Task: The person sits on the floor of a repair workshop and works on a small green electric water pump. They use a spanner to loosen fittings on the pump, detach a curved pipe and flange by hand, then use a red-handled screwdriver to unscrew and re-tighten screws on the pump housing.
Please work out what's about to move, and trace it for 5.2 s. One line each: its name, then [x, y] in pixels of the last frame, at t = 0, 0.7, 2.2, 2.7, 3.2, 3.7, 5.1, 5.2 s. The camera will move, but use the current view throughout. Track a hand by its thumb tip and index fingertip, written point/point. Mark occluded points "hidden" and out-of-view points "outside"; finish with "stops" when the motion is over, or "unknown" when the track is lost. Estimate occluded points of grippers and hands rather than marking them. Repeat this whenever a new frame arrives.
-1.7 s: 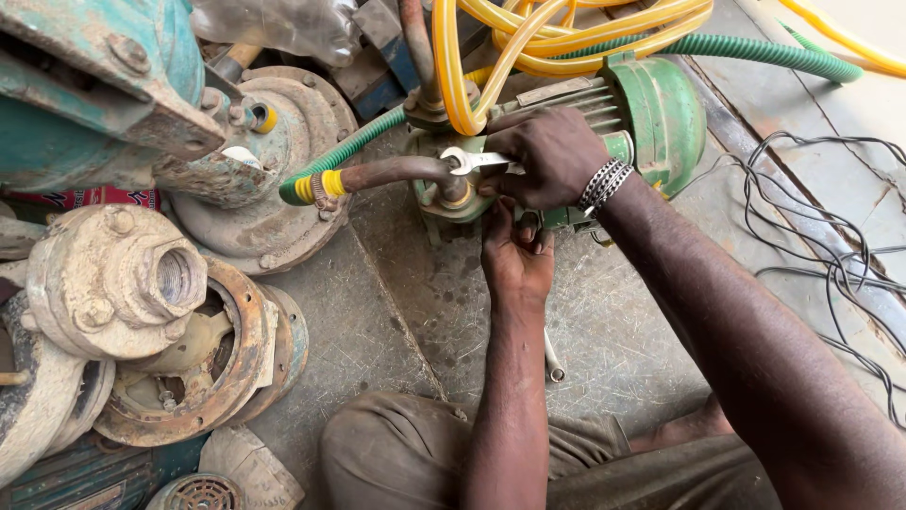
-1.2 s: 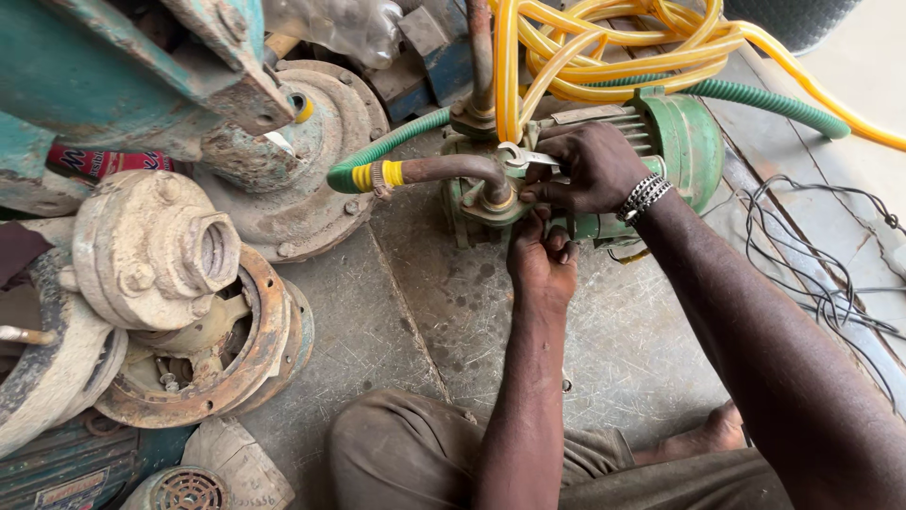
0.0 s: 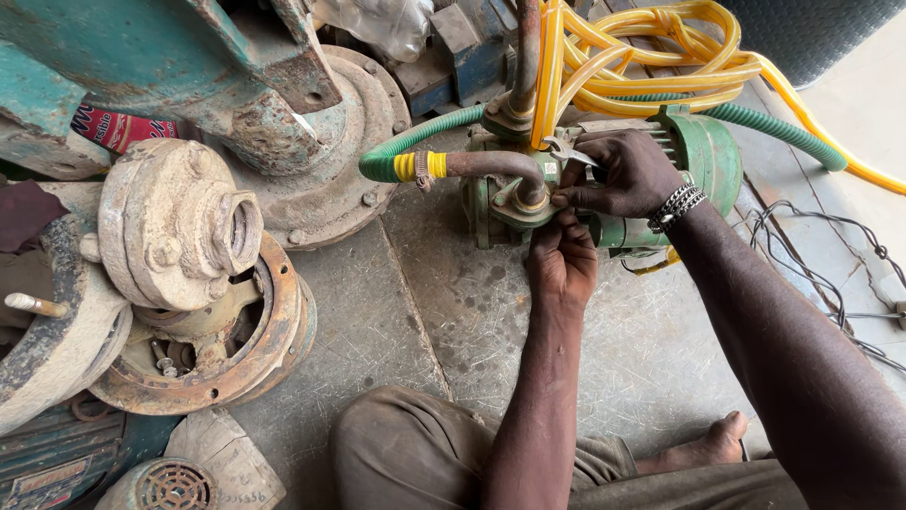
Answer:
open-ended spanner: [573, 154] [575, 155] [551, 153] [556, 158] [557, 152] [561, 154] [574, 323] [582, 313]
left hand: [556, 217]/[551, 203] [554, 219]/[554, 203] [542, 215]/[542, 200] [544, 220]/[540, 205] [542, 220]/[538, 205] [543, 218]/[545, 202] [532, 323]/[546, 308] [525, 322]/[537, 301]
right hand: [559, 205]/[577, 175] [562, 203]/[570, 181] [547, 205]/[551, 165] [550, 203]/[546, 166] [553, 204]/[559, 182] [556, 203]/[555, 182] [556, 323]/[568, 315] [568, 319]/[578, 315]

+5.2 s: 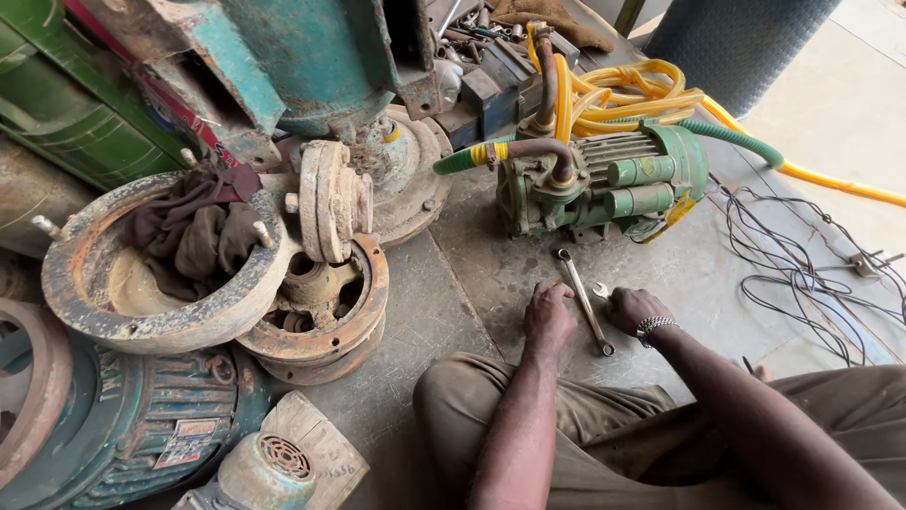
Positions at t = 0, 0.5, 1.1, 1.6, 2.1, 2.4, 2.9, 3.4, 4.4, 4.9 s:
open-ended spanner: [610, 297] [604, 288] [532, 318] [536, 316] [577, 303] [581, 302] [577, 269] [562, 261] [500, 197] [545, 226]
long ring spanner: [585, 302] [585, 302] [585, 302] [585, 302] [585, 302] [562, 280] [531, 253] [511, 245] [502, 269] [510, 250]
left hand: [563, 312]/[570, 293] [517, 267]/[512, 250] [500, 213]/[484, 185] [489, 212]/[480, 188] [505, 262]/[491, 244] [530, 250]/[527, 242] [546, 206]/[547, 205] [547, 210]/[555, 199] [496, 186]/[506, 171] [536, 217]/[545, 207]
right hand: [600, 304]/[607, 301] [588, 283]/[596, 281] [520, 298]/[519, 297] [518, 296]/[519, 296] [568, 306]/[580, 304] [573, 308]/[576, 301] [560, 277]/[555, 274] [545, 271]/[538, 272] [511, 191]/[506, 183] [544, 205]/[528, 202]

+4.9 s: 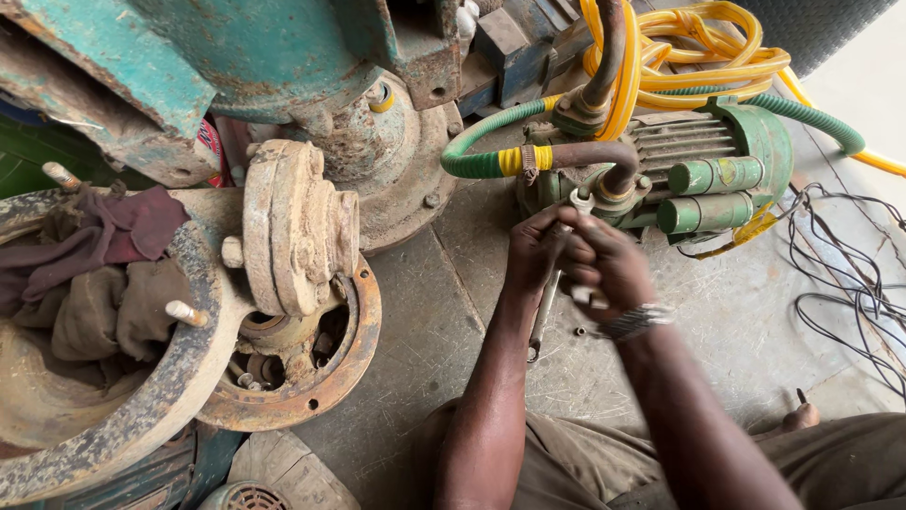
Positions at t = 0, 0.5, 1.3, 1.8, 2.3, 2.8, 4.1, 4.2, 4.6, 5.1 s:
open-ended spanner: [582, 244] [536, 229] [602, 270] [531, 209] [601, 275] [605, 323] stops
long ring spanner: [546, 300] [537, 330] [549, 292] [545, 307] [553, 288] [565, 280] [572, 290] [580, 287] stops
left hand: [564, 222]/[578, 209] [537, 194]/[558, 188] [570, 213]/[579, 195] [538, 202]/[558, 196] [574, 212]/[582, 195] [575, 206]/[578, 195] [550, 196]/[544, 180] [553, 196]/[550, 181] [542, 197]/[542, 180] [539, 198]/[541, 183]
right hand: [581, 216]/[561, 210] [553, 203]/[539, 202] [609, 239]/[585, 243] [565, 196]/[547, 194] [601, 273]/[586, 286] [563, 290]/[544, 302] [543, 274]/[527, 289] [548, 272]/[534, 291] stops

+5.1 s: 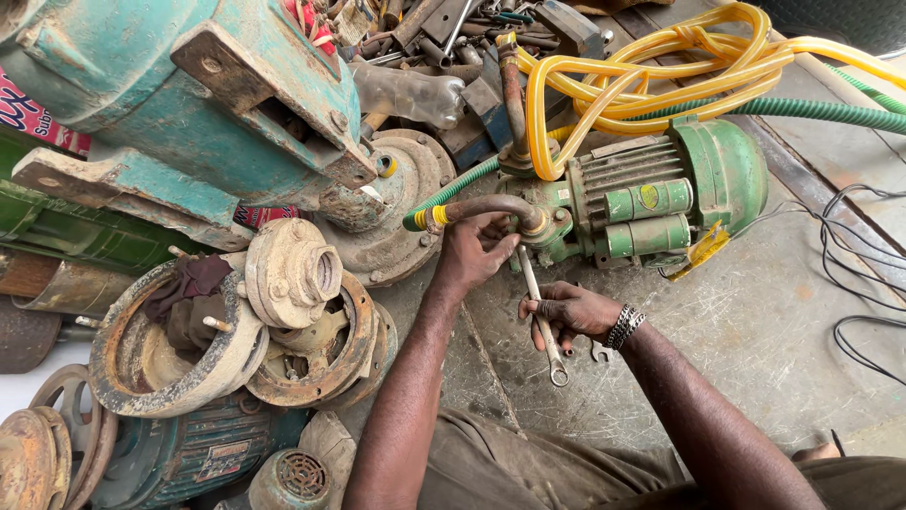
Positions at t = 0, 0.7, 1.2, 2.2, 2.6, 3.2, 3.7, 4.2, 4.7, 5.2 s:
long ring spanner: [539, 312] [549, 311] [554, 311] [562, 310] [564, 310] [565, 308] [560, 307] stops
left hand: [513, 234]/[516, 221] [509, 235]/[510, 224] [508, 234]/[508, 222] [503, 233]/[501, 224] [502, 235]/[503, 223] [506, 237]/[498, 213] [503, 231]/[496, 225] [500, 234]/[497, 218] [504, 242]/[494, 223] [499, 233]/[492, 232]

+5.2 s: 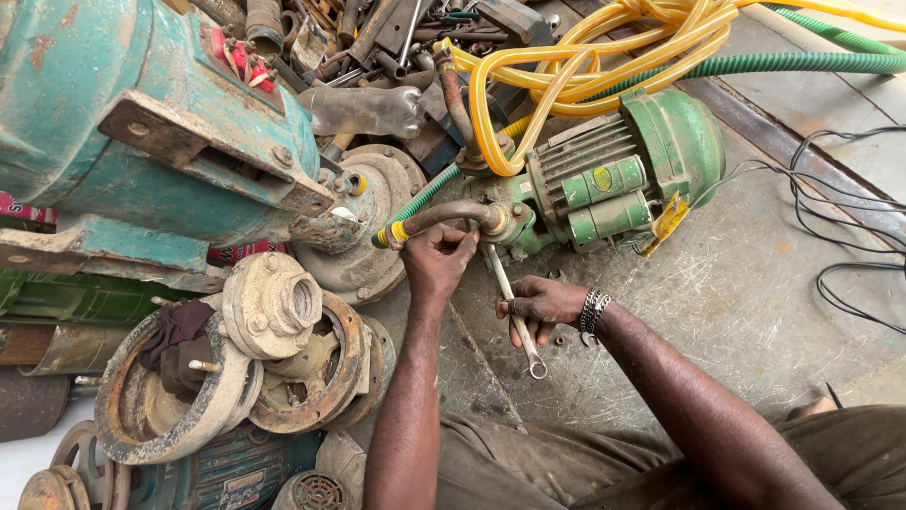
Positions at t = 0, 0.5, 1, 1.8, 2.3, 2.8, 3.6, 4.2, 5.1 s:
open-ended spanner: [586, 336] [586, 336] [586, 336] [586, 336] [586, 336] [586, 336] [616, 317] [623, 312] [608, 320]
long ring spanner: [512, 309] [513, 310] [520, 309] [585, 301] [602, 272] [658, 322] stops
left hand: [474, 234]/[468, 234] [476, 236]/[468, 224] [474, 235]/[472, 221] [481, 226]/[470, 223] [472, 297]/[475, 291] [599, 340]/[537, 286] [567, 301]/[551, 288] [586, 318]/[589, 294] [430, 276]/[417, 265]
right hand: [501, 304]/[505, 315] [502, 303]/[505, 314] [501, 301]/[502, 313] [614, 305]/[625, 302] [633, 276]/[633, 265] [629, 310]/[651, 266] [633, 297]/[654, 274] [642, 304]/[644, 272] [563, 308]/[564, 284]

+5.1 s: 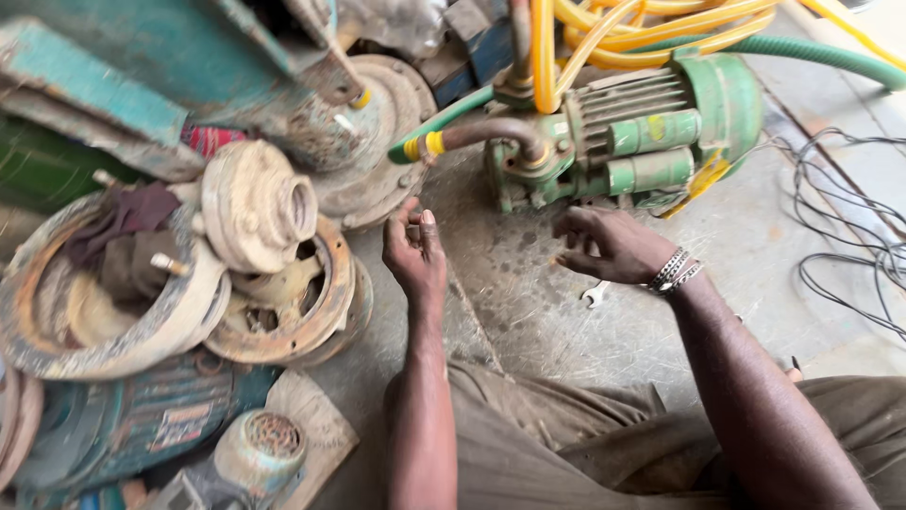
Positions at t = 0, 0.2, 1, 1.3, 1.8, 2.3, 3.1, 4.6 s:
curved metal pipe with flange and green hose: [488, 129] [491, 131] [481, 115] [467, 97] [414, 87] [397, 82] [424, 161] [402, 157]
black rubber gasket: hidden hidden hidden [529, 167] [529, 167] [529, 167] [543, 170] [541, 278]
rusty bolt: [415, 217] [419, 275] stops
left hand: [431, 212]/[418, 198] [528, 167]/[503, 143] [503, 121]/[513, 134] [481, 101]/[497, 118] [410, 81]/[439, 99] [386, 60]/[422, 83] [432, 174]/[466, 163] [429, 161]/[461, 150]
right hand: [566, 265]/[568, 242] [591, 162]/[577, 142] [570, 173]/[577, 158] [569, 175]/[574, 155] [566, 178]/[569, 147] [556, 168]/[563, 145] [563, 162]/[574, 157] [582, 304]/[562, 289]

